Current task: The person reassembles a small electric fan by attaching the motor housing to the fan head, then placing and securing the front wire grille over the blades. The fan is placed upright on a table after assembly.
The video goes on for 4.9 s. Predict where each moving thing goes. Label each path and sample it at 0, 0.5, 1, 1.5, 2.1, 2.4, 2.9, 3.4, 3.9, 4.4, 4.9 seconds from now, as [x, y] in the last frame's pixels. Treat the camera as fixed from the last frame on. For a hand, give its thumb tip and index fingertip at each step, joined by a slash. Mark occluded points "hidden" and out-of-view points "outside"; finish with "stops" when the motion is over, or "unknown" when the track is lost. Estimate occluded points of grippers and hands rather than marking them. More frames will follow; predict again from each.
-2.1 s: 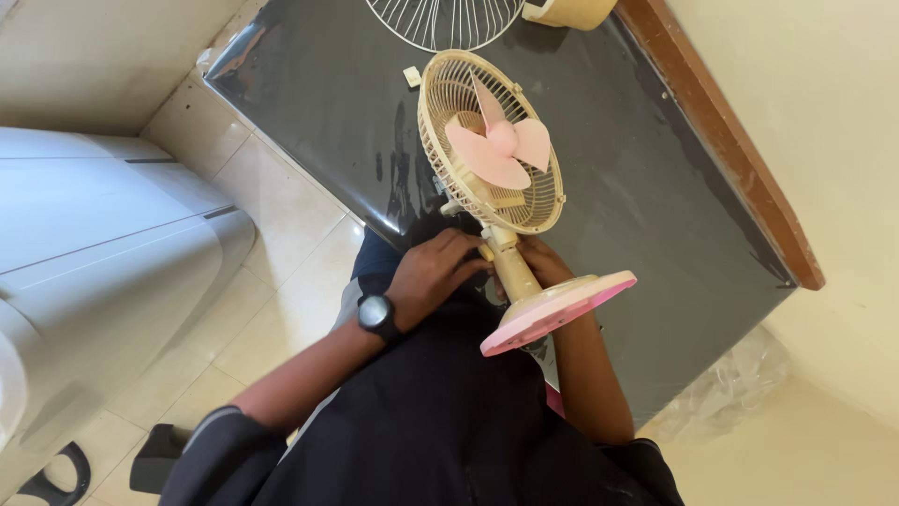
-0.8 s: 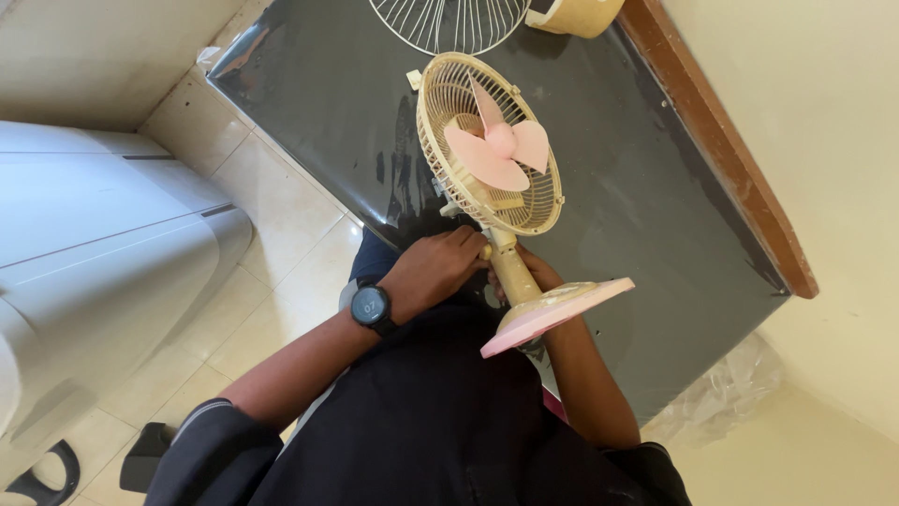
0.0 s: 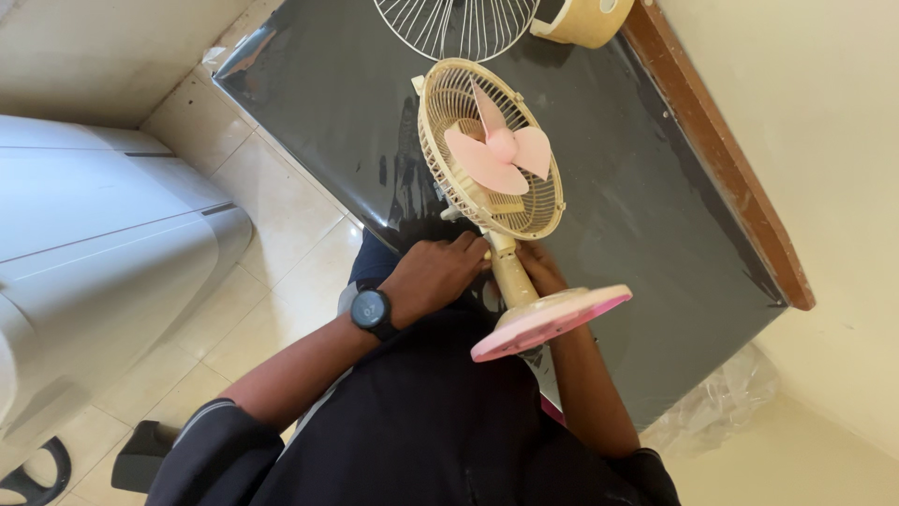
cream and pink table fan: [504, 204] [506, 203] [505, 202] [506, 199] [512, 199] [512, 199] [515, 196] [515, 197] [517, 189] [516, 204] [555, 181]
left hand: [487, 265]/[479, 252] [487, 266]/[477, 253] [485, 265]/[474, 250] [473, 261]/[475, 252] [470, 269]/[484, 253] [473, 261]/[483, 244] [478, 260]/[489, 245] [463, 224]/[450, 176] [476, 200]/[467, 149] [479, 210]/[466, 150] [498, 186]/[512, 108]
right hand: [518, 248]/[500, 250] [513, 247]/[503, 243] [515, 245]/[503, 236] [515, 239]/[502, 231] [508, 241]/[488, 248] [514, 240]/[492, 272] [518, 244]/[496, 254] [527, 234]/[493, 241] [530, 227]/[496, 230] [614, 286]/[549, 262] [568, 282]/[544, 264]

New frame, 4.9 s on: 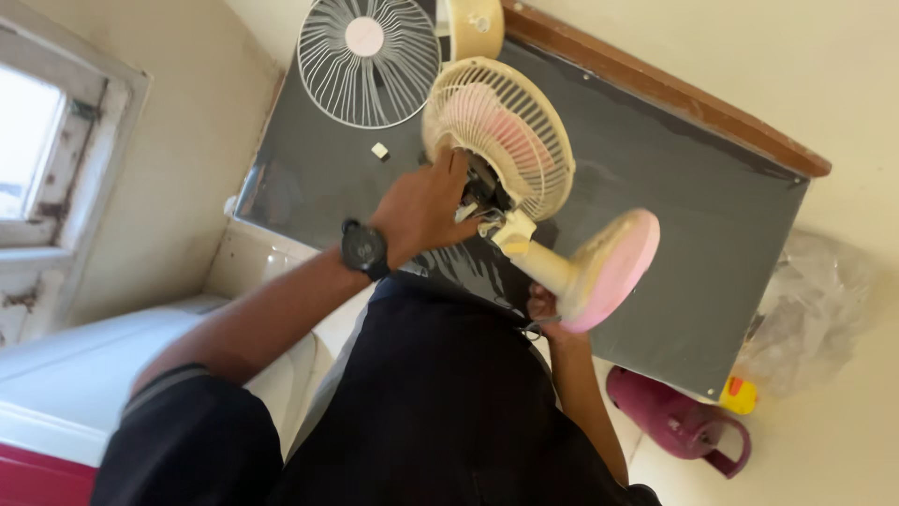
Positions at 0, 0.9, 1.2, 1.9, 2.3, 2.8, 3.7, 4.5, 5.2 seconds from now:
cream and pink table fan: [523, 197] [512, 197] [510, 204] [493, 204] [497, 207] [497, 188] [551, 177] [558, 179] [590, 186]
left hand: [471, 224]/[454, 162] [494, 173]/[468, 146] [489, 183]/[460, 154] [485, 177]/[456, 151] [490, 185]/[481, 159] [567, 197]/[538, 172] [594, 145]/[575, 20] [592, 177]/[617, 71] [623, 187]/[633, 49]
right hand: [583, 272]/[554, 267] [586, 304]/[565, 286] [595, 286]/[648, 239] [621, 248]/[599, 212] [638, 235]/[609, 215] [602, 275]/[645, 222] [553, 226]/[569, 193] [535, 212]/[557, 179] [552, 242]/[621, 208]

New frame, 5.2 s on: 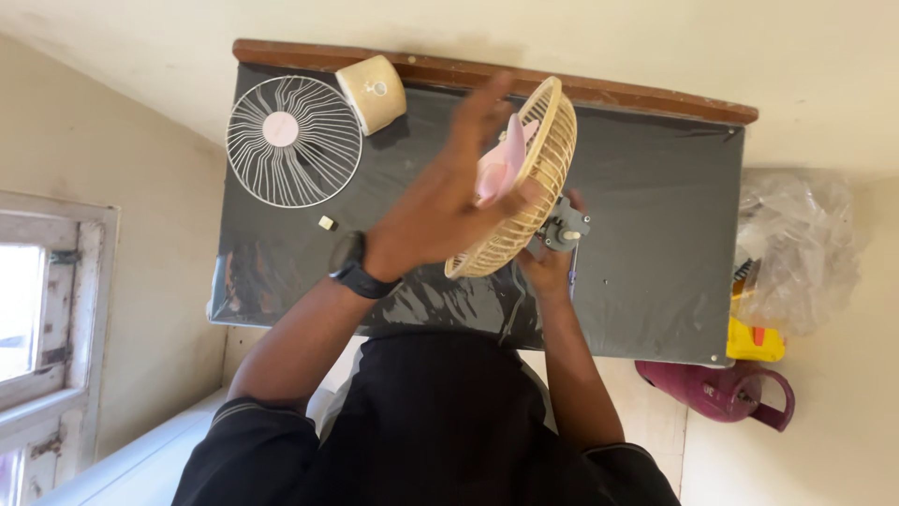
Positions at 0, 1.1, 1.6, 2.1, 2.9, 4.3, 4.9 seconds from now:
cream and pink table fan: [520, 190] [505, 189] [517, 189] [512, 189] [517, 186] [506, 206] [528, 191]
small cream switch cap: [326, 222] [326, 222] [326, 222] [326, 222] [326, 222] [326, 222] [388, 203]
left hand: [530, 190]/[495, 80] [500, 207]/[517, 195] [493, 203]/[495, 180] [498, 221]/[505, 199] [513, 234]/[513, 210] [339, 237]/[322, 215] [396, 209]/[383, 196]
right hand: [512, 245]/[566, 195] [506, 232]/[554, 198] [507, 229]/[558, 199] [514, 221]/[561, 189] [520, 224]/[559, 187] [571, 246]/[629, 211] [544, 275]/[575, 258]

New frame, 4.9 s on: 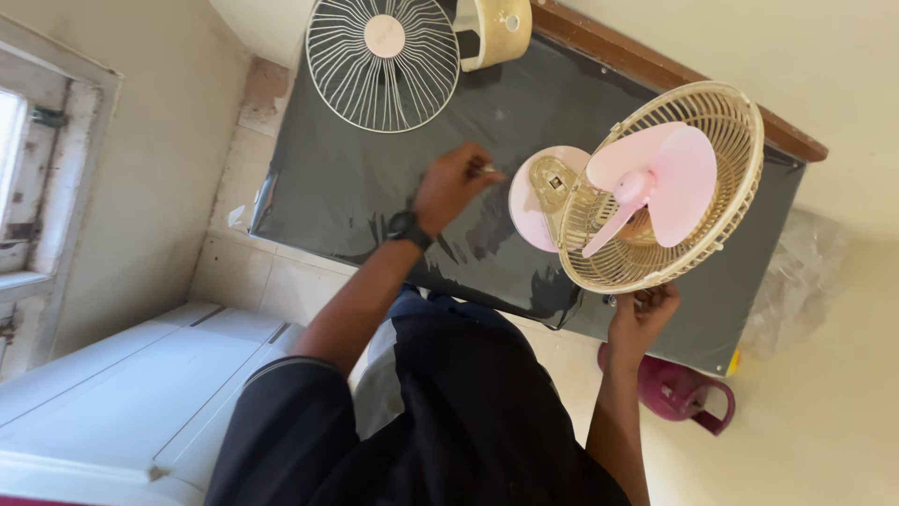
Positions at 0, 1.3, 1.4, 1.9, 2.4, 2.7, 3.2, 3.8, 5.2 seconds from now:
cream and pink table fan: [641, 197] [641, 204] [643, 205] [640, 195] [690, 273] [690, 273] [690, 273] [602, 190] [604, 192]
cream plastic motor housing: [496, 29] [496, 29] [496, 29] [496, 29] [582, 21] outside [741, 270] [656, 223] [642, 221]
left hand: [497, 180]/[485, 161] [546, 187]/[556, 183] [545, 187]/[563, 178] [496, 71]/[465, 46] [556, 20]/[551, 27] outside/[890, 262] [721, 186]/[733, 114] [603, 140]/[619, 123] [613, 172]/[623, 143]
right hand: [621, 283]/[657, 275] [603, 284]/[615, 271] [602, 282]/[617, 274] [600, 281]/[615, 267] [673, 286]/[737, 274] [787, 388]/outside [711, 310]/[842, 284] [640, 273]/[731, 224] [629, 273]/[735, 220]

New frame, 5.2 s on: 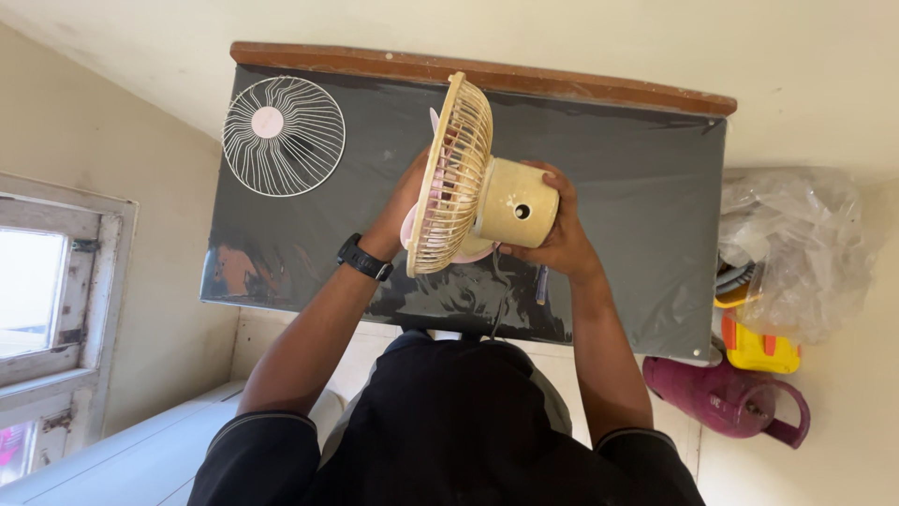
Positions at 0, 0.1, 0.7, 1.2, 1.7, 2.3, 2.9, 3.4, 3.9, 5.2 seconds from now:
cream and pink table fan: [452, 186] [455, 185] [446, 182] [440, 185] [435, 185] [431, 184] [433, 185] [437, 188] [435, 190] [458, 182]
left hand: [450, 166]/[461, 141] [459, 179]/[463, 143] [446, 175]/[454, 161] [427, 175]/[445, 166] [419, 192]/[435, 188] [419, 194]/[434, 191] [419, 184]/[437, 190] [431, 192]/[447, 194] [429, 195]/[444, 198] [384, 122]/[397, 90]

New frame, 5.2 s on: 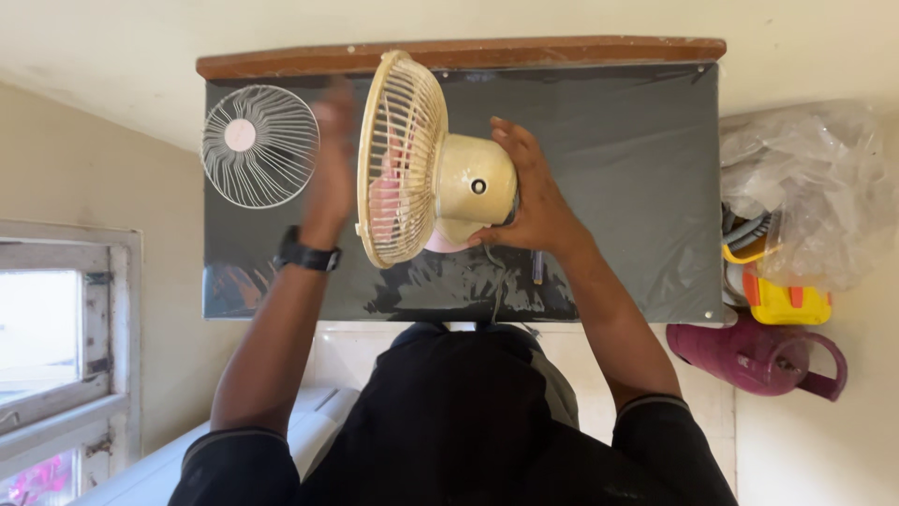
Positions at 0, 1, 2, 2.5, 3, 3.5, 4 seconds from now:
cream and pink table fan: [409, 169] [408, 191] [402, 191] stops
cream plastic motor housing: [475, 181] [465, 173] [463, 166] [462, 160] stops
left hand: [322, 119]/[336, 84] [423, 157]/[426, 145] [415, 149]/[417, 138] [414, 148]/[415, 138] [410, 143]/[413, 135] [407, 145]/[410, 139] [406, 146]/[409, 141]
right hand: [470, 245]/[497, 138] [448, 224]/[489, 131] [462, 218]/[485, 121] [459, 217]/[478, 120] [455, 215]/[475, 122] [454, 213]/[481, 127] [449, 213]/[488, 131]

